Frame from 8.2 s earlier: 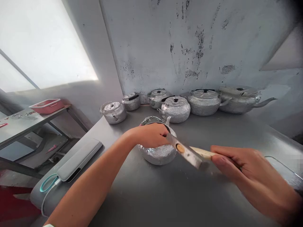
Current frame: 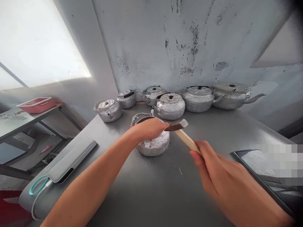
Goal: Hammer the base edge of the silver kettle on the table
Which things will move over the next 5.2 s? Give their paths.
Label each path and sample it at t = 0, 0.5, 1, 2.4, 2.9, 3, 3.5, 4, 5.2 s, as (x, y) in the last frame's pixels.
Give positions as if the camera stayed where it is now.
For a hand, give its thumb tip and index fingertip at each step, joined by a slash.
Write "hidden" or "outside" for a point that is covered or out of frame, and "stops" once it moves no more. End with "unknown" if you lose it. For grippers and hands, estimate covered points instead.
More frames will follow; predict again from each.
wooden-handled hammer: (192, 145) (187, 145) (184, 147) (182, 147) (183, 146) (193, 144) (219, 152) (207, 154) (178, 166)
left hand: (162, 129)/(159, 135) (161, 130)/(159, 134) (165, 130)/(159, 132) (164, 129)/(159, 132) (165, 128)/(159, 133) (164, 129)/(159, 134) (171, 126)/(157, 131) (175, 130)/(153, 138) (177, 144)/(170, 124)
right hand: (190, 155)/(194, 164) (190, 155)/(194, 163) (189, 155)/(194, 165) (187, 154)/(192, 163) (188, 155)/(193, 165) (193, 154)/(198, 161) (211, 139)/(200, 146) (200, 145)/(201, 161) (182, 171)/(168, 161)

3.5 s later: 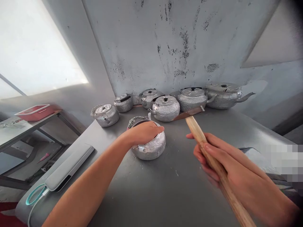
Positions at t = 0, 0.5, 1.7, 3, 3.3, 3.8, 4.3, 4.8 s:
wooden-handled hammer: (207, 151) (198, 154) (172, 167) (165, 173) (163, 169) (162, 170) (162, 171) (161, 173)
silver kettle with cord-wrapped handle: (148, 140) (149, 143) (149, 138) (154, 139) (154, 138) stops
left hand: (165, 128)/(151, 133) (167, 132)/(147, 140) (168, 145)/(163, 126) (170, 155)/(169, 128) (171, 153)/(169, 128) (171, 154)/(170, 128) (167, 155)/(170, 127) (170, 155)/(168, 125)
right hand: (200, 139)/(192, 146) (191, 145)/(193, 161) (176, 172)/(163, 163) (164, 168)/(164, 188) (161, 167)/(159, 180) unknown

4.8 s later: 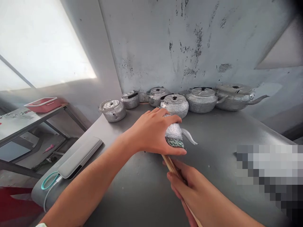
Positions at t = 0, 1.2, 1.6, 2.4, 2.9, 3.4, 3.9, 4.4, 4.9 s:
wooden-handled hammer: (172, 169) (178, 167) (177, 166) (179, 166) (175, 167) (180, 167) (181, 168) (175, 167) (176, 167)
silver kettle with cord-wrapped handle: (166, 134) (171, 133) stops
left hand: (184, 152)/(182, 123) (193, 150)/(189, 125) (193, 149)/(188, 125) (194, 149)/(188, 125) (204, 156)/(192, 127) (200, 153)/(192, 127) (200, 152)/(192, 128) stops
right hand: (166, 169)/(167, 179) (173, 165)/(174, 187) (174, 164)/(174, 184) (175, 163)/(174, 185) (175, 163)/(169, 179) (177, 163)/(173, 178) (177, 160)/(173, 180) (177, 164)/(175, 182) (176, 164)/(174, 182)

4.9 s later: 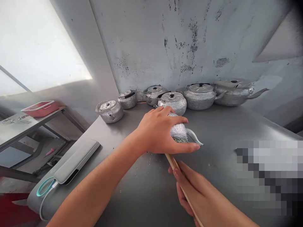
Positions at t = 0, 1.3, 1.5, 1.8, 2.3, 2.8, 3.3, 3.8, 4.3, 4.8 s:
right hand: (174, 164)/(173, 183) (175, 162)/(171, 179) (174, 162)/(171, 182) (174, 162)/(173, 184) (172, 163)/(175, 190) (168, 166)/(171, 190) (172, 167)/(171, 183) (173, 165)/(176, 188) (169, 166)/(174, 186) (170, 163)/(173, 183)

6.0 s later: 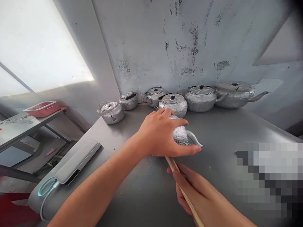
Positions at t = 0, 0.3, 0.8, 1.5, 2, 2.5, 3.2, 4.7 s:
wooden-handled hammer: (174, 168) (177, 168) (179, 168) (178, 169) (180, 169) (176, 172) (182, 175) (176, 170)
left hand: (201, 151)/(189, 125) (201, 150)/(188, 125) (201, 150)/(188, 125) (201, 150)/(189, 124) (201, 151)/(189, 125) (195, 157)/(189, 127) (192, 151)/(190, 123) (192, 145)/(187, 121)
right hand: (173, 166)/(177, 194) (173, 165)/(175, 191) (175, 167)/(175, 188) (174, 167)/(172, 184) (174, 166)/(172, 184) (173, 166)/(171, 185) (169, 154)/(170, 167) (171, 156)/(170, 168)

